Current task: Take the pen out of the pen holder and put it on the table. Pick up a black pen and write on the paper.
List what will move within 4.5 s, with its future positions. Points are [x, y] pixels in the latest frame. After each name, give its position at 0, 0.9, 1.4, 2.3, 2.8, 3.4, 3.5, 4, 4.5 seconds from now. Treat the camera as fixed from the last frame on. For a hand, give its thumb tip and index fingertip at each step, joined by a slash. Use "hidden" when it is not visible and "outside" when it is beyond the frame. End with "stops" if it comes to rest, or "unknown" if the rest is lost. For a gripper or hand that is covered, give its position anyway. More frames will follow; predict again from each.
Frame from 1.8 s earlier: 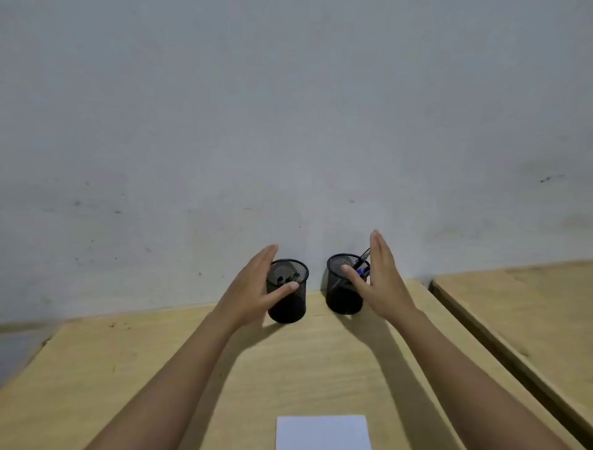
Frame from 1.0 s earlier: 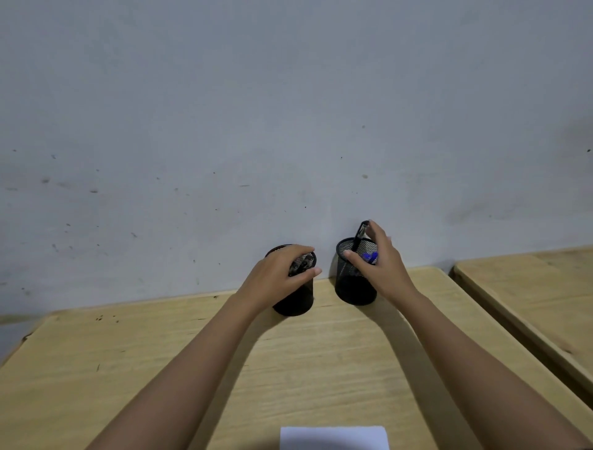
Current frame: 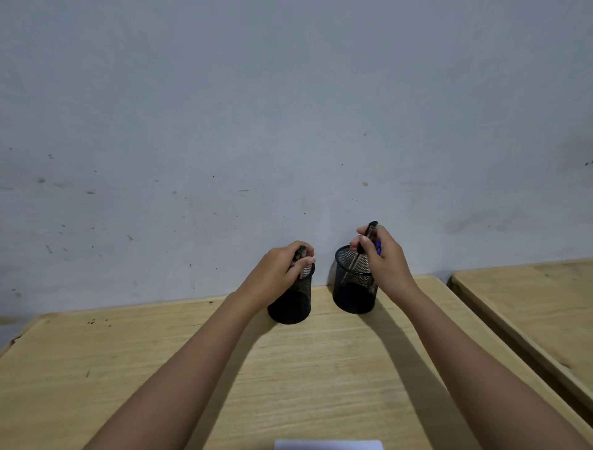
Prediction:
black gel pen: [298, 258] [276, 316] [263, 350] [256, 347] [241, 321] [267, 358] [271, 367] [270, 366] [368, 326]
black gel pen: [296, 260] [275, 318] [263, 352] [265, 363] stops
black gel pen: [301, 255] [276, 314] [261, 349] [254, 363] stops
bunch of blue and black pens: [365, 249] [385, 338] [388, 352] [382, 370] stops
left hand: [311, 256]/[312, 253] [313, 327]/[311, 332] [318, 349]/[313, 337] [218, 412]/[196, 362] [218, 402]/[206, 378] [215, 389]/[221, 391] [218, 399]/[224, 407] [219, 399]/[226, 402] [146, 414]/[152, 413]
right hand: [362, 234]/[356, 233] [361, 314]/[361, 319] [335, 346]/[340, 336] [261, 346]/[258, 335] [229, 345]/[241, 333] [237, 362]/[241, 353] [241, 367]/[244, 359] [242, 369]/[242, 360] [336, 327]/[339, 325]

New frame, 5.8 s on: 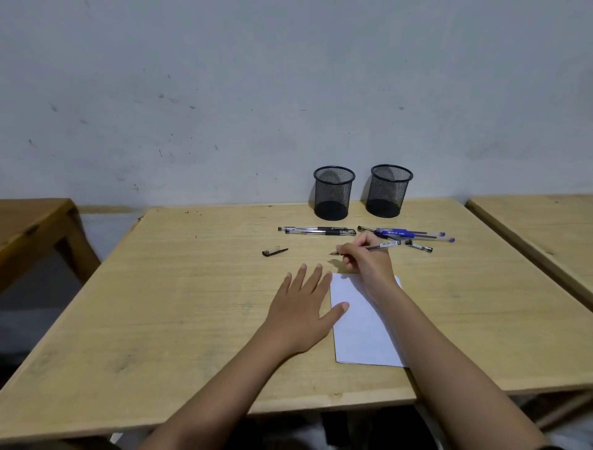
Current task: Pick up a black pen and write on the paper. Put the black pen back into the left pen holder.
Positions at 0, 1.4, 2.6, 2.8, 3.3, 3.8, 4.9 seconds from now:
black gel pen: [372, 247] [366, 245] [375, 244] [388, 247] [368, 229] [365, 222] [376, 206]
clear pen cap with black clip: [274, 251] [274, 251] [274, 251] [274, 251] [274, 251] [283, 249] [324, 212]
left hand: [344, 302]/[330, 267] [345, 302]/[328, 267] [344, 303]/[327, 268] [345, 303]/[328, 268] [319, 268]/[302, 249] [285, 252]/[286, 246] [326, 217]/[328, 209]
right hand: [337, 249]/[352, 249] [333, 263]/[352, 258] [341, 257]/[359, 253] [348, 240]/[365, 242] [338, 231]/[340, 223] [338, 226]/[340, 220] [344, 213]/[348, 205]

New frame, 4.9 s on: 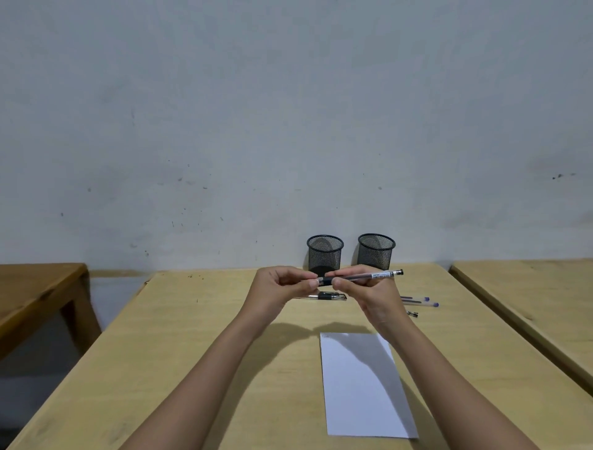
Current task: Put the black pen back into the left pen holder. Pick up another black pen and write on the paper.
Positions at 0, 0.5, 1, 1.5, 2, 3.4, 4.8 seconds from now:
black gel pen: [356, 277] [334, 266] [361, 229] [335, 241] [324, 254] stops
black gel pen: [317, 298] [317, 298] [317, 298] [317, 298] [317, 298] [330, 281] [362, 295]
clear pen cap with black clip: hidden hidden hidden hidden hidden [293, 287] [277, 312]
left hand: [315, 286]/[316, 280] [297, 263]/[298, 256] [325, 238]/[312, 228] [328, 254]/[314, 236] [302, 273]/[292, 258] [296, 290]/[298, 282] [315, 329]/[308, 307]
right hand: [328, 284]/[333, 276] [335, 272]/[337, 264] [345, 238]/[349, 233] [327, 241]/[329, 242] [334, 271]/[334, 261] [318, 281]/[322, 278] [345, 291]/[342, 294]

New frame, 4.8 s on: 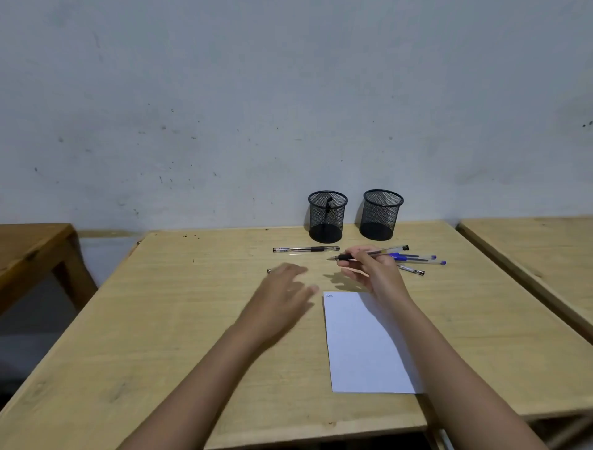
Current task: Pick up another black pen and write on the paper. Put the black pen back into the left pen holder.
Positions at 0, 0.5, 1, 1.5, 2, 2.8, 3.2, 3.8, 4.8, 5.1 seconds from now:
black gel pen: [369, 253] [374, 266] [370, 266] [365, 269] [366, 268] [367, 269] [377, 271] [371, 247] [358, 255] [356, 253]
clear pen cap with black clip: [271, 270] [271, 270] [271, 270] [271, 270] [271, 270] [271, 270] [271, 270] [279, 273] [316, 265] [316, 265]
left hand: [319, 289]/[311, 267] [353, 339]/[334, 292] [351, 344]/[340, 298] [352, 344]/[341, 298] [352, 344]/[341, 298] [352, 344]/[341, 298] [353, 343]/[342, 297] [281, 275]/[275, 268] [314, 271]/[315, 261] [312, 270]/[315, 262]
right hand: [351, 249]/[347, 252] [338, 275]/[353, 271] [338, 283]/[353, 281] [336, 286]/[351, 284] [336, 286]/[349, 284] [339, 287]/[353, 282] [341, 278]/[354, 279] [342, 249]/[341, 242] [329, 263]/[327, 255] [328, 264]/[327, 256]

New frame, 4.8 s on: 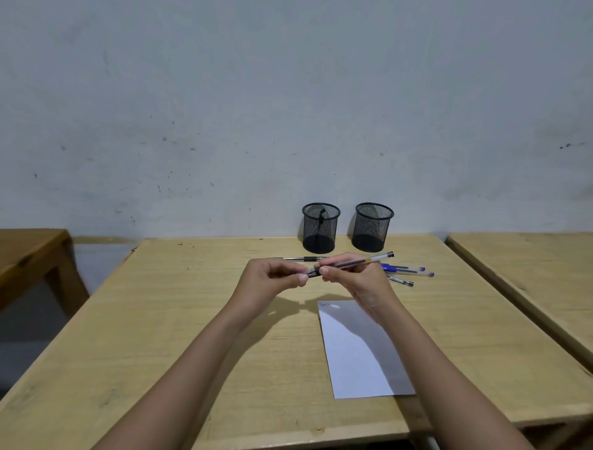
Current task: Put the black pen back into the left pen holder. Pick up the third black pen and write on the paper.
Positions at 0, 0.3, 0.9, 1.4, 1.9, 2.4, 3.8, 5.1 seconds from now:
black gel pen: [348, 264] [346, 262] [330, 239] [352, 202] [331, 217] stops
black gel pen: [298, 259] [298, 259] [298, 259] [298, 259] [298, 259] [297, 260] [332, 256] [364, 265]
clear pen cap with black clip: hidden hidden hidden hidden hidden hidden [294, 265] [270, 284]
left hand: [305, 279]/[307, 270] [304, 279]/[307, 271] [314, 209]/[315, 200] [327, 224]/[317, 210] [325, 225]/[316, 207] [277, 274]/[256, 253] [292, 268]/[300, 271] [337, 319]/[322, 286]
right hand: [320, 272]/[318, 264] [319, 273]/[318, 265] [328, 258]/[330, 245] [336, 204]/[341, 203] [329, 214]/[334, 205] [306, 256]/[303, 256] [316, 260]/[321, 256] [339, 263]/[338, 262]

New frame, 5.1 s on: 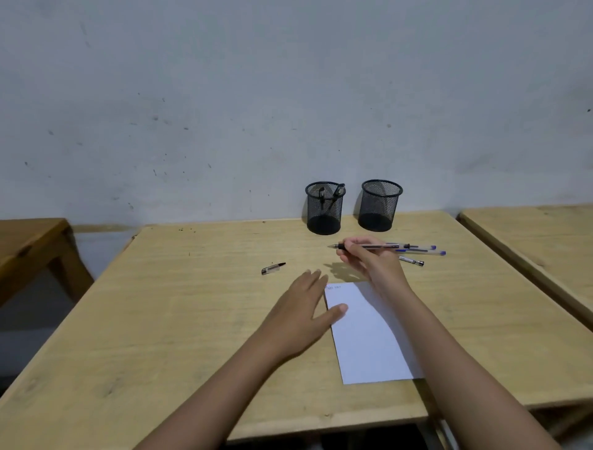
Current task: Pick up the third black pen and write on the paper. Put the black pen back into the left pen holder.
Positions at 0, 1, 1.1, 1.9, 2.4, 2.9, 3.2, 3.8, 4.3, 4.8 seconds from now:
black gel pen: [371, 246] [372, 260] [371, 259] [373, 257] [372, 260] [376, 257] [373, 246] [361, 250] [355, 252] [348, 257]
clear pen cap with black clip: [273, 268] [273, 268] [273, 268] [273, 268] [273, 268] [273, 268] [278, 266] [299, 262] [305, 259] [308, 262]
left hand: [344, 303]/[327, 269] [346, 316]/[329, 278] [346, 316]/[329, 278] [345, 316]/[329, 278] [345, 316]/[329, 278] [313, 276]/[297, 255] [279, 265]/[274, 262] [309, 271]/[306, 260] [306, 266]/[303, 258] [305, 268]/[303, 257]
right hand: [345, 244]/[344, 243] [338, 279]/[351, 277] [339, 280]/[353, 277] [343, 279]/[355, 277] [344, 279]/[354, 277] [346, 255]/[347, 246] [348, 247]/[345, 243] [336, 254]/[332, 252] [334, 254]/[329, 250] [328, 259]/[324, 254]

